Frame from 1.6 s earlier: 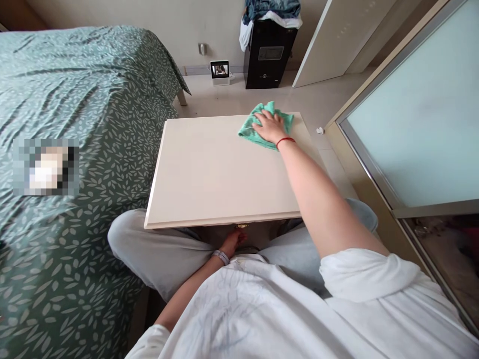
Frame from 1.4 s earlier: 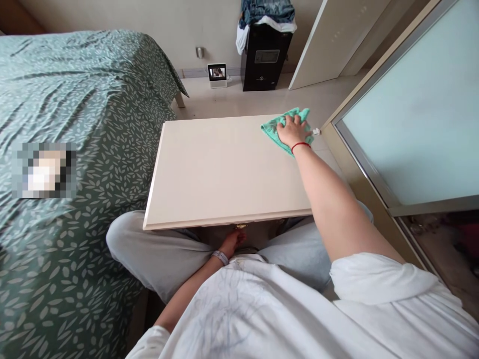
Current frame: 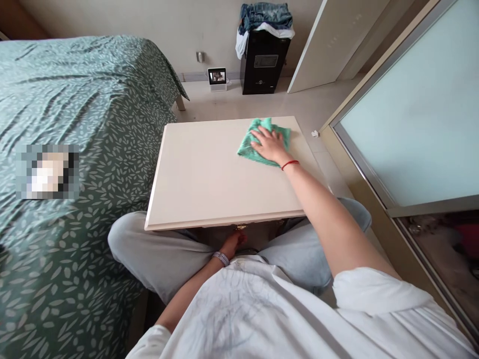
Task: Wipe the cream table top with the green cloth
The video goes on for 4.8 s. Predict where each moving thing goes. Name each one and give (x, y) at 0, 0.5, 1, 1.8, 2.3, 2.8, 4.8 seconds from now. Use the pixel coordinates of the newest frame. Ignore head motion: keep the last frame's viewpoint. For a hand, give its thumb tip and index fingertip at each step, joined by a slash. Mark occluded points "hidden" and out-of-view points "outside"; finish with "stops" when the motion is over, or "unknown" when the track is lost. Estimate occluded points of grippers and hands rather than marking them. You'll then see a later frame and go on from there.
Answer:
green cleaning cloth: (264, 142) (262, 155) (170, 186) (285, 161) (259, 166) (169, 194) (218, 200)
right hand: (251, 143)/(249, 133) (246, 152)/(251, 141) (154, 199)/(146, 183) (272, 158)/(271, 147) (243, 166)/(247, 152) (154, 208)/(144, 194) (200, 214)/(195, 192)

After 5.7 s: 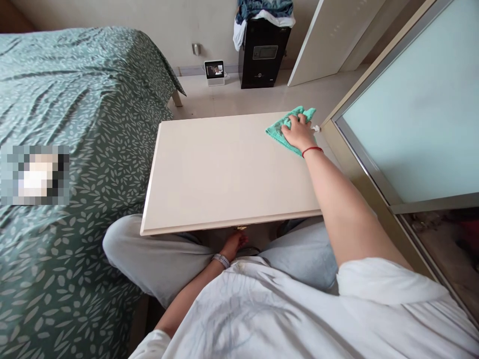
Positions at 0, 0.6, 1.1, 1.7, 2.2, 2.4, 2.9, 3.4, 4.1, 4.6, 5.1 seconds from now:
green cleaning cloth: (292, 130) (206, 125) (171, 156) (181, 211) (249, 124) (283, 129) (271, 141) (167, 176) (292, 147) (250, 160) (167, 204)
right hand: (284, 126)/(287, 121) (191, 126)/(194, 116) (158, 168)/(147, 158) (184, 229)/(159, 234) (235, 128)/(233, 117) (270, 127)/(270, 118) (252, 139)/(259, 128) (151, 188)/(142, 177) (275, 147)/(274, 136) (231, 165)/(233, 149) (157, 220)/(142, 209)

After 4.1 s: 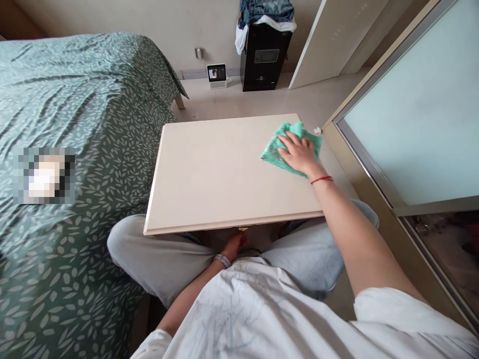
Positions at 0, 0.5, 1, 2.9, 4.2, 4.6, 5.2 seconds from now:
green cleaning cloth: (293, 149) (251, 162) (170, 205) (248, 197) (228, 123) (168, 160) (247, 135)
right hand: (276, 149)/(275, 138) (232, 167)/(235, 151) (159, 221)/(145, 210) (231, 207)/(227, 187) (210, 124)/(215, 118) (149, 175)/(145, 165) (232, 142)/(230, 130)

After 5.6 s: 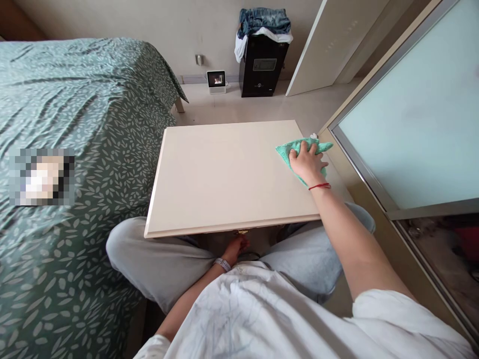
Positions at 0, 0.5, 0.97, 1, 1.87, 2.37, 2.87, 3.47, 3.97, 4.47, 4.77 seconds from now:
green cleaning cloth: (303, 159) (198, 171) (181, 192) (189, 189) (299, 182) (167, 212) (255, 207) (304, 153) (236, 131) (173, 163) (208, 150)
right hand: (292, 150)/(299, 143) (180, 181)/(182, 163) (171, 207)/(159, 191) (178, 203)/(167, 187) (272, 183)/(281, 166) (149, 234)/(138, 212) (240, 228)/(231, 203) (291, 153)/(293, 141) (220, 137)/(223, 124) (158, 178)/(151, 165) (194, 162)/(190, 148)

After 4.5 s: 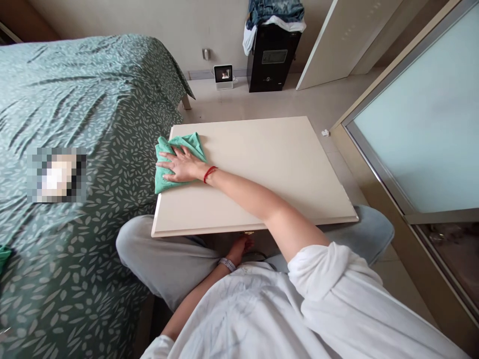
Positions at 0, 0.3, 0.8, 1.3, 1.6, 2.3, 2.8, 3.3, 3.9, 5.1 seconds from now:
green cleaning cloth: (179, 162) (215, 149) (313, 152) (219, 166) (185, 190) (313, 177) (186, 201) (240, 206) (317, 167) (185, 140)
right hand: (165, 176)/(158, 164) (201, 161)/(196, 147) (300, 145)/(305, 137) (200, 177)/(199, 157) (174, 207)/(162, 190) (293, 173)/(298, 159) (167, 218)/(165, 194) (226, 227)/(215, 203) (303, 169)/(304, 154) (169, 154)/(164, 146)

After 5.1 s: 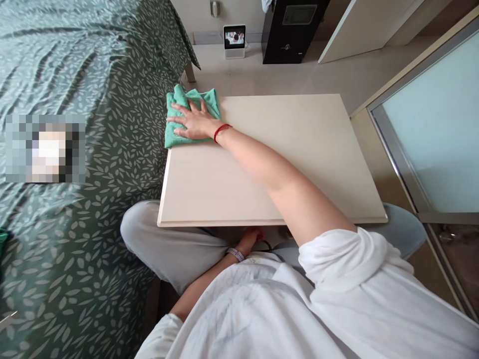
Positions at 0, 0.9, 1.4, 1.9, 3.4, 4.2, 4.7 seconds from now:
green cleaning cloth: (192, 117) (277, 108) (322, 120) (187, 143) (205, 150) (333, 145) (255, 153)
right hand: (173, 133)/(167, 122) (263, 112)/(261, 101) (301, 114)/(307, 101) (163, 158)/(161, 139) (186, 161)/(184, 139) (314, 140)/(314, 126) (233, 156)/(235, 135)

